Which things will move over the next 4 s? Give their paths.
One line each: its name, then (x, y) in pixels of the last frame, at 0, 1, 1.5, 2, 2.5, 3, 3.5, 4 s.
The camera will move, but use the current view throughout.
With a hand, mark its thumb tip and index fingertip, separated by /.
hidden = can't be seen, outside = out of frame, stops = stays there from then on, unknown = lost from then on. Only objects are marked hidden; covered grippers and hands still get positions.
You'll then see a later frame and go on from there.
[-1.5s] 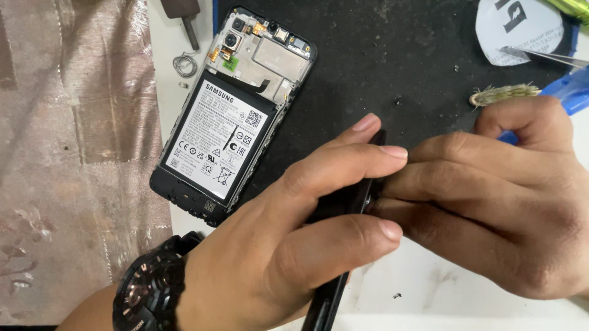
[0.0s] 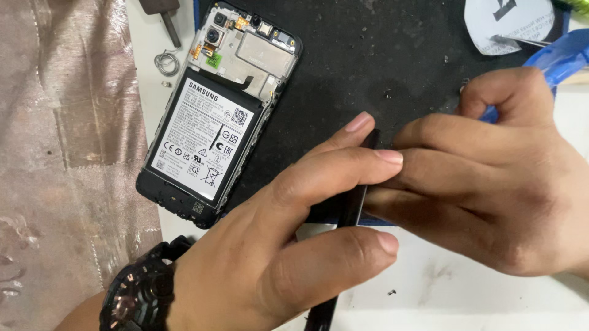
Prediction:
black phone back cover: (342, 244) (351, 239) (347, 232) (346, 230) (344, 228) (348, 232) (342, 230) (335, 229)
blue utility knife: (492, 114) (480, 114) (482, 115) (485, 116) (479, 118) (475, 115) (549, 127) (484, 148)
left hand: (365, 327)/(374, 244) (363, 285)/(383, 250) (373, 285)/(379, 240) (376, 275)/(373, 234) (372, 271)/(373, 236) (379, 259)/(377, 236) (368, 273)/(366, 227) (366, 289)/(350, 227)
right hand: (402, 233)/(376, 202) (405, 233)/(378, 213) (400, 228)/(371, 198) (388, 221)/(370, 193) (390, 216)/(375, 197) (399, 222)/(375, 195) (381, 215)/(398, 193) (388, 216)/(371, 197)

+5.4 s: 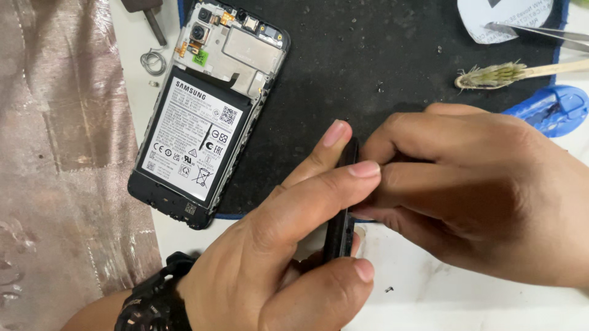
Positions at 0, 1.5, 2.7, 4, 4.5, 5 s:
black phone back cover: (337, 246) (327, 236) (329, 237) (332, 242) stops
blue utility knife: (515, 124) (476, 138) (470, 133) (472, 137) (480, 139) (517, 115)
left hand: (362, 265)/(351, 259) (358, 268)/(345, 243) (354, 266)/(344, 246) (352, 264)/(340, 251) (355, 267)/(343, 251) (363, 251)/(351, 251)
right hand: (368, 222)/(372, 206) (380, 215)/(362, 200) (380, 223)/(372, 205) (392, 225)/(377, 206) (400, 219)/(384, 206) (379, 210)/(373, 200)

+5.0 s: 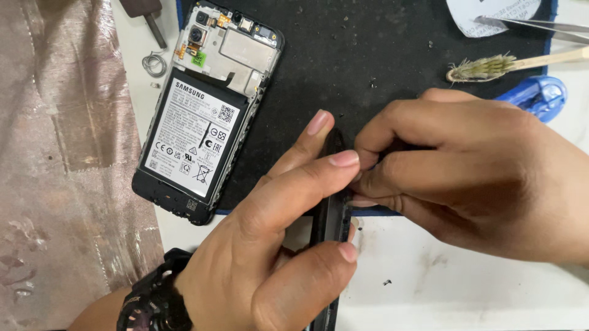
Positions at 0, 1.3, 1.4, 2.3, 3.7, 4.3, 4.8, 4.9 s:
black phone back cover: (329, 235) (335, 242) (337, 243) (320, 262) (331, 246) (337, 254) (337, 245) (338, 243)
blue utility knife: (506, 109) (507, 118) (507, 117) outside (564, 122) (550, 120) (565, 134) (566, 132)
left hand: (356, 244)/(342, 241) (358, 247)/(351, 254) (359, 247)/(350, 259) (351, 254)/(331, 292) (355, 268)/(338, 275) (354, 267)/(345, 281) (362, 244)/(352, 259) (360, 245)/(351, 267)
right hand: (375, 205)/(367, 195) (375, 217)/(393, 207) (377, 217)/(387, 209) (398, 188)/(404, 164) (382, 197)/(398, 182) (380, 209)/(395, 186) (381, 205)/(411, 193) (381, 209)/(410, 192)

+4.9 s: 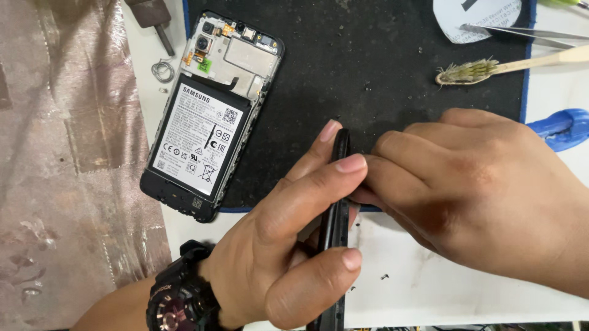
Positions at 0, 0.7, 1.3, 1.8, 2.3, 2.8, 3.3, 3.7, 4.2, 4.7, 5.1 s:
blue utility knife: (538, 133) (525, 114) (519, 112) (533, 111) (544, 134) (532, 119) (534, 119) (533, 117) (530, 115) (509, 103) (504, 98)
left hand: (356, 241)/(346, 255) (349, 233)/(353, 246) (350, 235)/(351, 248) (349, 232)/(352, 248) (356, 239)/(353, 253) (352, 239)/(363, 247) (351, 228)/(352, 242) (351, 233)/(355, 242) (352, 237)/(350, 248) (352, 229)/(349, 252) (354, 228)/(353, 250)
right hand: (376, 209)/(401, 192) (364, 201)/(379, 178) (365, 211)/(378, 190) (369, 208)/(383, 182) (381, 203)/(388, 179) (371, 203)/(384, 184) (375, 214)/(378, 185) (383, 197)/(373, 171) (372, 191)/(369, 173) (383, 189)/(369, 177) (385, 183)/(378, 178)

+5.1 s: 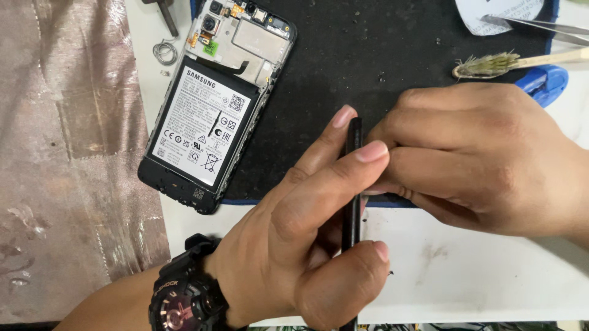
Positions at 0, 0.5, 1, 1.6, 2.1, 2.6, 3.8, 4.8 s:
black phone back cover: (351, 228) (347, 222) (348, 224) (346, 225) (346, 223) (349, 223) (347, 223) (333, 231)
blue utility knife: (529, 90) (555, 91) (550, 91) (535, 75) (551, 88) (554, 97) (536, 93) outside
left hand: (366, 223)/(372, 246) (360, 218)/(363, 236) (362, 220)/(370, 244) (363, 226)/(367, 242) (366, 221)/(365, 240) (359, 214)/(375, 239) (369, 223)/(367, 222) (362, 211)/(360, 213)
right hand: (396, 177)/(391, 171) (381, 185)/(383, 164) (382, 179)/(381, 160) (399, 182)/(378, 165) (381, 182)/(379, 159) (372, 189)/(387, 168) (379, 196)/(377, 170) (394, 173)/(393, 148)

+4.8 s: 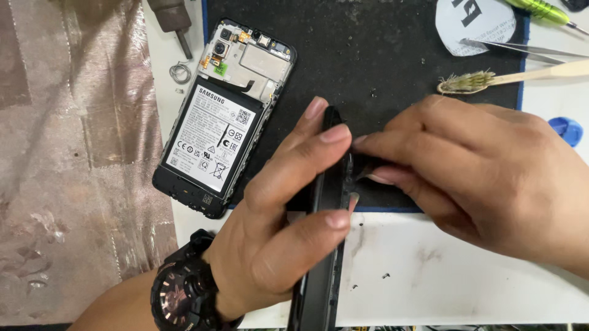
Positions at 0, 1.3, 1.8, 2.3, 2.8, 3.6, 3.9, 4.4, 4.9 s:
black phone back cover: (324, 228) (332, 242) (337, 246) (325, 257) (315, 246) (293, 254) (321, 251) (301, 257) (316, 241)
blue utility knife: (557, 133) (533, 151) (529, 140) (440, 180) (407, 183) (472, 158) (446, 168) (470, 149) (473, 126)
left hand: (352, 212)/(344, 208) (345, 248)/(352, 262) (341, 249)/(346, 212) (338, 298)/(328, 206) (325, 242)/(316, 197) (341, 246)/(284, 282) (347, 268)/(331, 290) (332, 225)/(309, 232) (304, 192)/(316, 87)
right hand: (381, 178)/(379, 154) (364, 191)/(380, 173) (366, 199)/(374, 177) (383, 211)/(402, 195) (402, 218)/(406, 206) (380, 194)/(408, 163) (379, 174)/(387, 136) (394, 167)/(424, 140) (408, 145)/(406, 120)

